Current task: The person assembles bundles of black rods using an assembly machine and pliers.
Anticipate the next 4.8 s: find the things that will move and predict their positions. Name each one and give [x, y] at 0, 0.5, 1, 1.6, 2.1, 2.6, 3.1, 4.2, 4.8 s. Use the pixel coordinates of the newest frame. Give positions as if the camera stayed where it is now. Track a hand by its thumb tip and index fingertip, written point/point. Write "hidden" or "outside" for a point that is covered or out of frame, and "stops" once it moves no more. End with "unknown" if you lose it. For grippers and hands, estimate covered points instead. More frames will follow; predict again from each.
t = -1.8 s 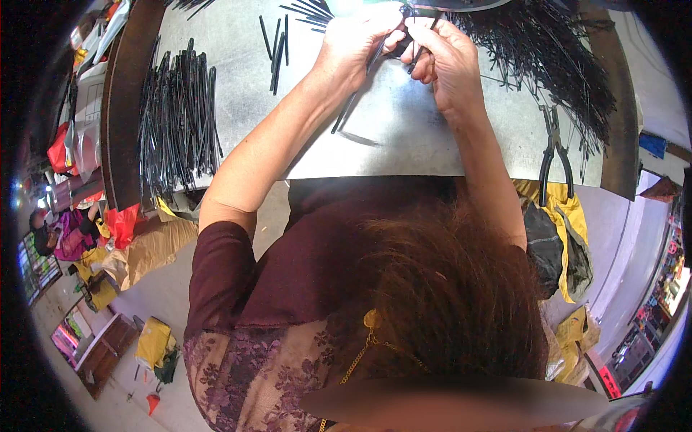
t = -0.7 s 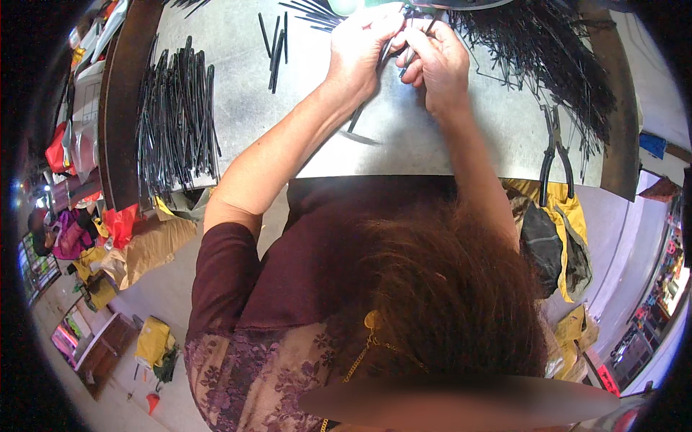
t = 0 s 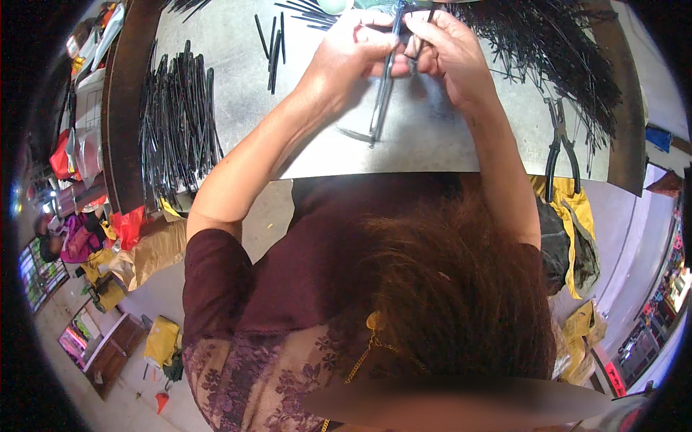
folded black rod assembly: [386, 78] [390, 48] [397, 22] [403, 15] [402, 13] [405, 1] [332, 67] [366, 77] [364, 76]
left hand: [396, 41]/[400, 30] [387, 71]/[390, 46] [349, 0]/outside [358, 3]/outside [355, 2]/outside outside outside [391, 10]/[392, 14] [395, 9]/[394, 14]
right hand: [413, 24]/[402, 26] [405, 34]/[401, 32] [456, 18]/[441, 15] [461, 24]/[447, 16] [460, 19]/[446, 15] [458, 9]/[454, 8] [583, 94]/[584, 96] [414, 15]/[409, 18] [412, 11]/[406, 14]

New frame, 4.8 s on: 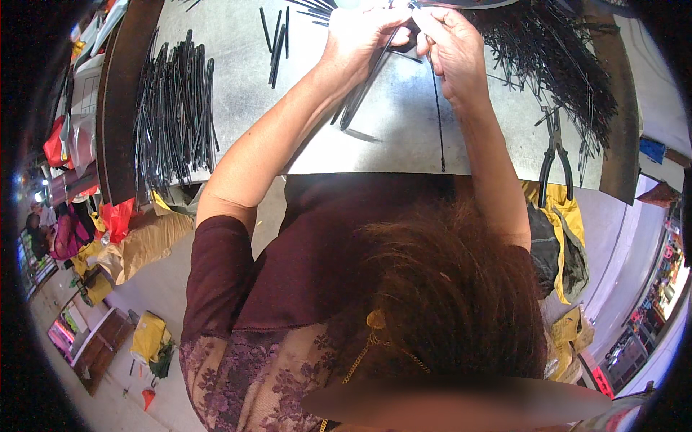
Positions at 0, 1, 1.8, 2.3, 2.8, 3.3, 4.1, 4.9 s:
folded black rod assembly: [368, 76] [366, 75] [370, 78] [362, 76] [389, 90] [401, 78] [381, 76] [204, 85]
long thin black rod: [437, 99] [438, 100] [440, 100] [450, 99] [447, 104] [448, 90] [416, 102] hidden
left hand: [404, 12]/[402, 16] [403, 12]/[403, 18] [404, 12]/[405, 16] [403, 8]/[401, 15] [410, 24]/[412, 29] [415, 15]/[412, 24] [395, 12]/[396, 20] [408, 57]/[398, 53]
right hand: [419, 15]/[413, 18] [421, 15]/[413, 14] [424, 14]/[413, 13] [421, 13]/[413, 20] [429, 29]/[417, 30] [426, 18]/[415, 26] [412, 16]/[398, 27] [484, 70]/[489, 67]

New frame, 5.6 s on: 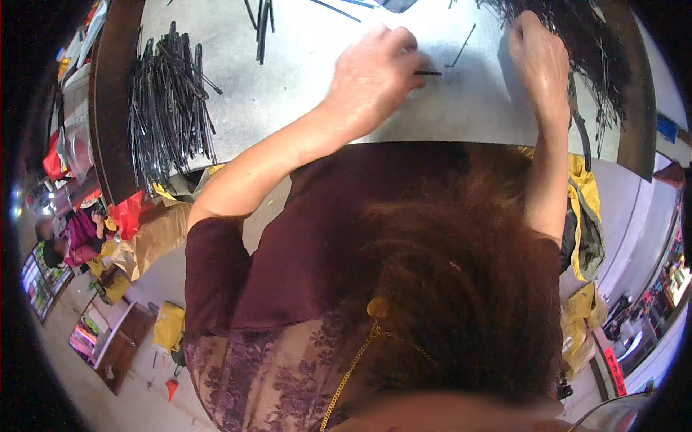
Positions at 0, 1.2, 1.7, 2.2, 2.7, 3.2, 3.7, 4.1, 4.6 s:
short black rod with wire: [426, 73] outside outside outside outside outside outside outside hidden
left hand: [421, 81]/[420, 58] outside outside outside outside outside outside outside outside
right hand: [515, 29]/[521, 17] outside [421, 0]/outside [419, 1]/outside outside outside outside outside outside

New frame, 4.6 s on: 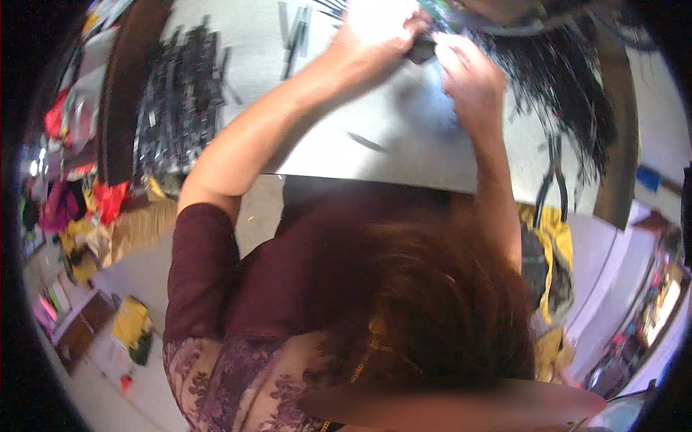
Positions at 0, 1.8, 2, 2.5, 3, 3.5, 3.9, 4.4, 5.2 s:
short black rod with wire: hidden [466, 109] [464, 115] [468, 107] [468, 105] [473, 107] [474, 107] [455, 65] [450, 68]
pile of folded black rods: [180, 99] [180, 99] [180, 99] [167, 99] [193, 97] stops
left hand: [421, 34]/[422, 28] outside outside [188, 106]/[194, 74] outside outside outside [420, 35]/[425, 33] [434, 36]/[441, 34]
right hand: [448, 57]/[444, 46] [451, 115]/[457, 113] [448, 121]/[452, 117] [452, 108]/[451, 103] [452, 103]/[453, 96] [456, 105]/[457, 100] [469, 89]/[461, 86] [452, 51]/[441, 48] [448, 51]/[440, 50]

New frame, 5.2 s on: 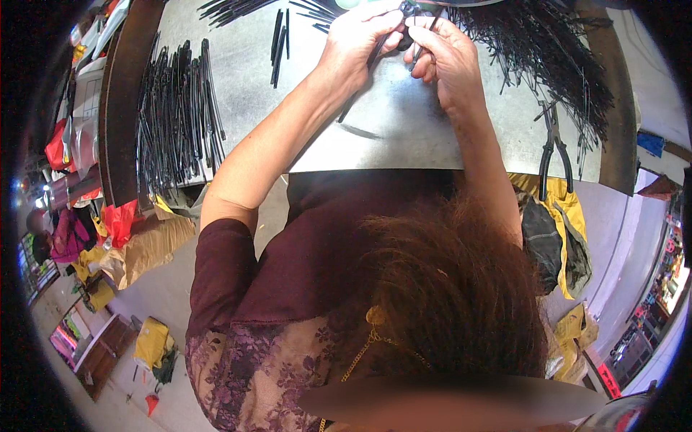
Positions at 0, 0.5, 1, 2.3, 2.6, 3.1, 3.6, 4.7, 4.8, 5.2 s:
folded black rod assembly: [362, 76] [368, 76] [389, 77] [405, 9] [404, 11] [409, 11] [411, 12] [413, 15] [412, 15] [398, 9]
left hand: [401, 16]/[408, 13] [404, 12]/[405, 19] [403, 45]/[408, 37] outside outside outside [369, 1]/outside [373, 11]/[365, 13] [374, 9]/[366, 10] [351, 1]/outside
right hand: [418, 28]/[410, 29] [418, 26]/[415, 34] [415, 24]/[406, 28] [467, 26]/[451, 21] [466, 26]/[449, 22] [465, 28]/[450, 25] [466, 25]/[450, 22] [466, 20]/[451, 22] [467, 21]/[452, 23] [456, 11]/[448, 10]

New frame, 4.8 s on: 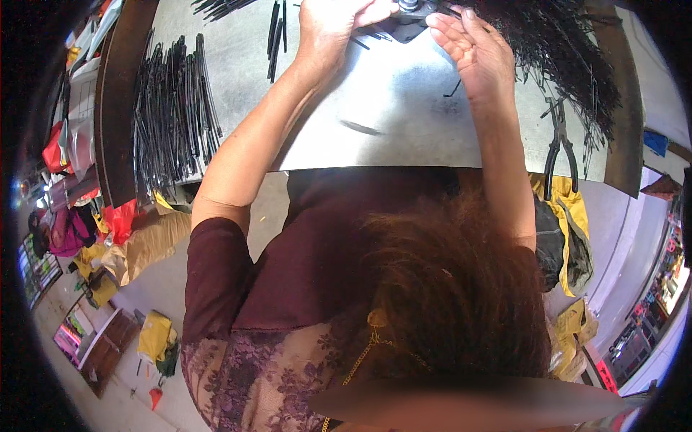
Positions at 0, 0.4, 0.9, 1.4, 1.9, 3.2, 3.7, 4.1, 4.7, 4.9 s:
folded black rod assembly: [416, 5] outside [416, 15] [327, 69] [330, 77] [357, 86] [365, 70] [362, 67] [365, 67] [357, 63]
long thin black rod: hidden hidden hidden hidden hidden [432, 34] [436, 97] [431, 92] [444, 93] [448, 89]
left hand: outside outside outside outside [322, 4]/[331, 2] [363, 11]/[373, 9] [399, 6]/[401, 7] [400, 1]/[403, 4] outside/[400, 4] outside/[396, 7]
right hand: [474, 13]/[458, 14] [462, 2]/[454, 0] [474, 33]/[461, 28] [465, 86]/[457, 79] [577, 100]/[578, 96] [450, 40]/[460, 41] [421, 20]/[411, 23] [418, 4]/[412, 20] outside/[413, 18] [415, 6]/[412, 20]

